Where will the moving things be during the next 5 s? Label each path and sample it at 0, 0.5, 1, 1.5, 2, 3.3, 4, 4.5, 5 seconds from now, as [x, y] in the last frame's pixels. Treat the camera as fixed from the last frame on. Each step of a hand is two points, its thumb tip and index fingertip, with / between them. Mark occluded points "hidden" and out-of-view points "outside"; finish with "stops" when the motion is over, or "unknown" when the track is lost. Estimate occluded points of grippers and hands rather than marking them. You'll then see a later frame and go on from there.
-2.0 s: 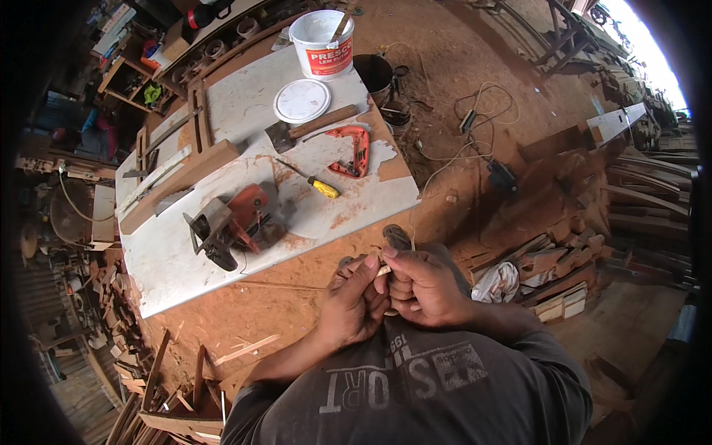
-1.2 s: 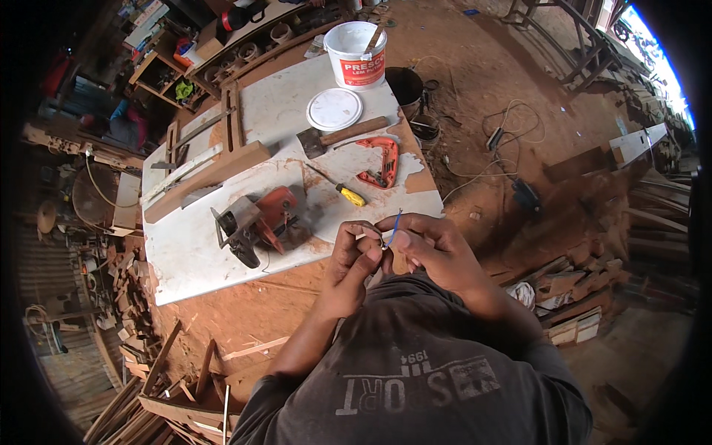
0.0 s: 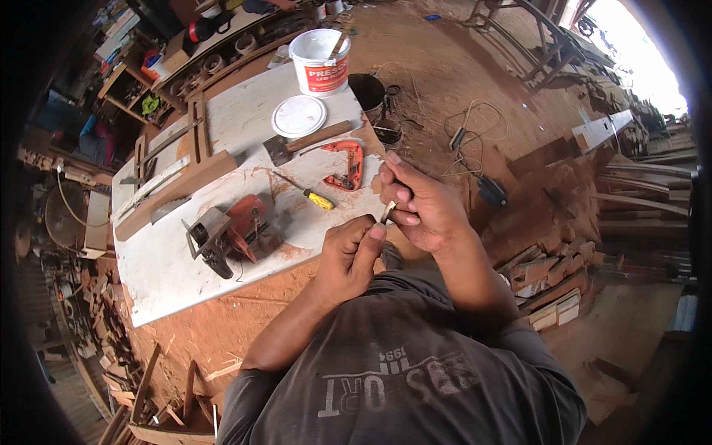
white electrical cable with blue wire end: [387, 211] [364, 189] [347, 162] [342, 189] [392, 268] [415, 243] [420, 242] [383, 219] [396, 227]
left hand: [381, 227]/[371, 247] [340, 195]/[348, 211] [287, 155]/[312, 176] [285, 183]/[297, 217] [347, 237]/[353, 276] [357, 225]/[362, 246] [355, 228]/[357, 253] [388, 230]/[388, 241] [379, 260]/[376, 246]
right hand: [397, 155]/[389, 175] [381, 148]/[371, 154] [379, 128]/[361, 137] [367, 181]/[359, 209] [419, 239]/[417, 258] [457, 213]/[453, 220] [464, 209]/[458, 220] [430, 209]/[408, 220] [400, 247]/[390, 250]

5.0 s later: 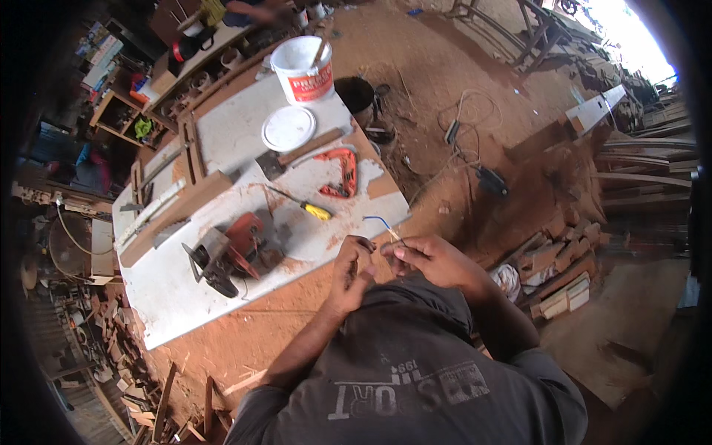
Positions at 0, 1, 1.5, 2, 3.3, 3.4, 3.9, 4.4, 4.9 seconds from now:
white electrical cable with blue wire end: [393, 234] [396, 291] [402, 285] [397, 279] [304, 225] [306, 228] [327, 217] [355, 233] [372, 233]
left hand: [378, 269]/[374, 254] [374, 301]/[370, 329] [379, 285]/[376, 318] [372, 282]/[371, 313] [288, 238]/[303, 264] [292, 240]/[307, 265] [309, 228]/[328, 254] [343, 226]/[357, 247] [367, 217]/[370, 239]
right hand: [398, 253]/[389, 256] [395, 292]/[415, 313] [407, 282]/[426, 302] [413, 282]/[434, 296] [464, 153]/[430, 156] [464, 163]/[436, 159] [380, 220]/[364, 210] [375, 236]/[364, 222] [389, 240]/[388, 229]

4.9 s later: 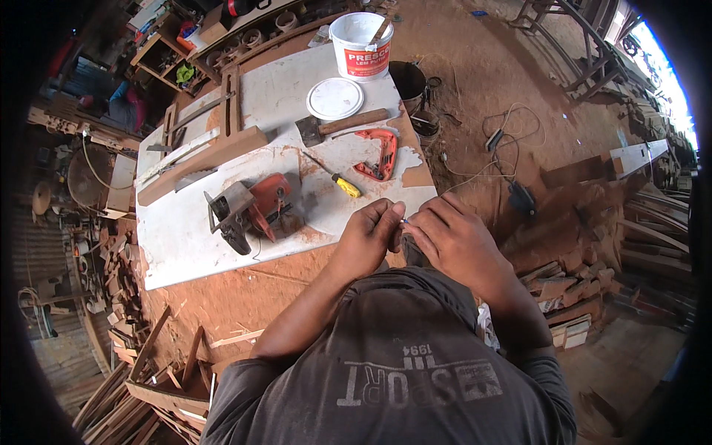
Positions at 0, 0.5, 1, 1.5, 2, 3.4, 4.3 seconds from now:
white electrical cable with blue wire end: [402, 222] [417, 237] [404, 227] [396, 222] [390, 248] [458, 235] [419, 260]
left hand: [401, 205]/[398, 228] [417, 234]/[418, 249] [399, 207]/[406, 216] [390, 204]/[395, 210] [393, 227]/[389, 242] [425, 209]/[420, 239] [413, 263]/[404, 264]
right hand: [418, 233]/[420, 222] [426, 243]/[432, 237] [414, 244]/[423, 237] [412, 241]/[423, 232] [407, 253]/[409, 249] [481, 219]/[487, 255] [436, 269]/[436, 257]

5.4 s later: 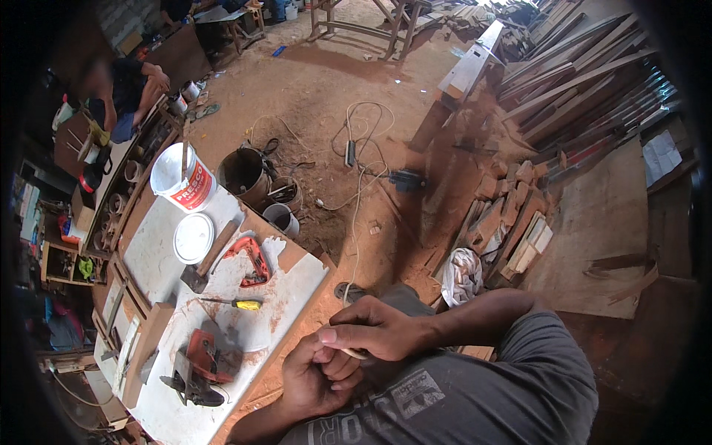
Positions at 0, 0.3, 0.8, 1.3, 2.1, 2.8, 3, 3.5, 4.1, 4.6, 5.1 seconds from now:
white electrical cable with blue wire end: [350, 353] [345, 337] [347, 316] [333, 300] [299, 269] [363, 197] [385, 95] [464, 63] [456, 67] [451, 49] [373, 139]
chisel with frayed wooden handle: hidden hidden hidden hidden hidden [485, 121] [485, 121] [485, 121] [485, 121] [516, 129] [475, 103]
left hand: [320, 332]/[317, 359] [324, 318]/[322, 347] [324, 312]/[320, 342] [297, 302]/[299, 329] [308, 277]/[302, 257] [366, 205]/[374, 211] [394, 104]/[392, 109] [466, 62]/[460, 66] [460, 67]/[455, 70] [450, 48]/[454, 59] [364, 141]/[368, 140]
right hand: [326, 336]/[325, 355] [340, 318]/[331, 333] [363, 296]/[390, 311] [359, 275]/[381, 292] [299, 254]/[308, 255] [429, 190]/[432, 181] [476, 165]/[476, 164] [478, 144]/[480, 145] [476, 128]/[480, 128] [513, 126]/[517, 129] [453, 116]/[448, 115]

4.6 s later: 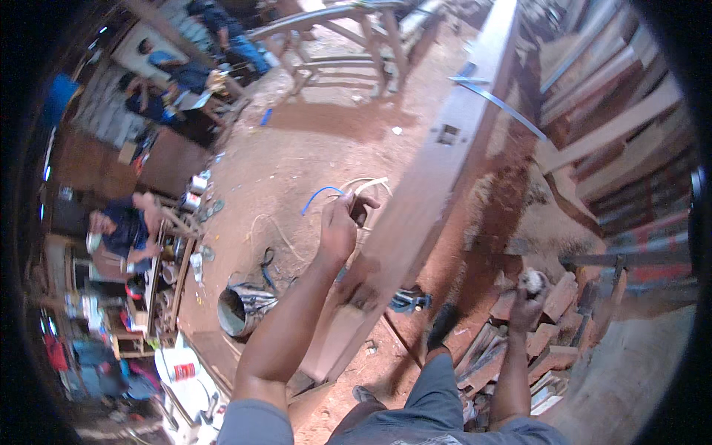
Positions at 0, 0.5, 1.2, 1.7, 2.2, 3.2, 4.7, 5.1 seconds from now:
white electrical cable with blue wire end: [358, 190] [244, 410] [267, 438] [268, 435] [270, 440] [278, 420] [262, 427] [273, 439]
chisel with frayed wooden handle: [533, 285] [313, 425] [252, 427] [232, 432] [240, 439] outside [260, 444] [252, 435]
left hand: [349, 198]/[370, 212] [238, 411]/[242, 409] [264, 441]/[270, 438] [270, 439]/[272, 440] [270, 439]/[270, 442] [296, 437]/[289, 440] [270, 439]/[276, 440] [269, 438]/[271, 441]
right hand: [528, 281]/[540, 275] [295, 424]/[299, 410] [256, 430]/[264, 429] [232, 431]/[239, 432] [244, 443]/[250, 441] outside outside/[264, 444] [256, 439]/[261, 437]

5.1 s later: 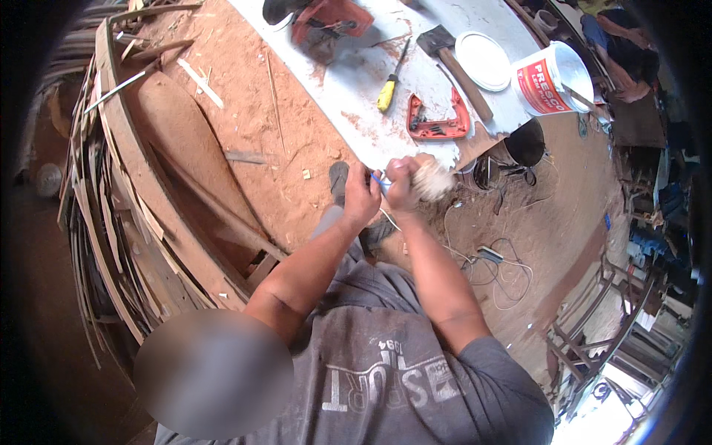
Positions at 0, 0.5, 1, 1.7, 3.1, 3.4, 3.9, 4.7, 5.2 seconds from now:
chisel with frayed wooden handle: [414, 179] [409, 201] [425, 173] [427, 185] [410, 186] [436, 165] [421, 156] [410, 182] [432, 216]
right hand: [392, 163]/[394, 176] [389, 176]/[392, 187] [400, 159]/[403, 173] [405, 169]/[406, 181] [386, 168]/[391, 178] [426, 147]/[420, 166] [406, 144]/[405, 160] [376, 176]/[393, 176] [411, 213]/[418, 209]

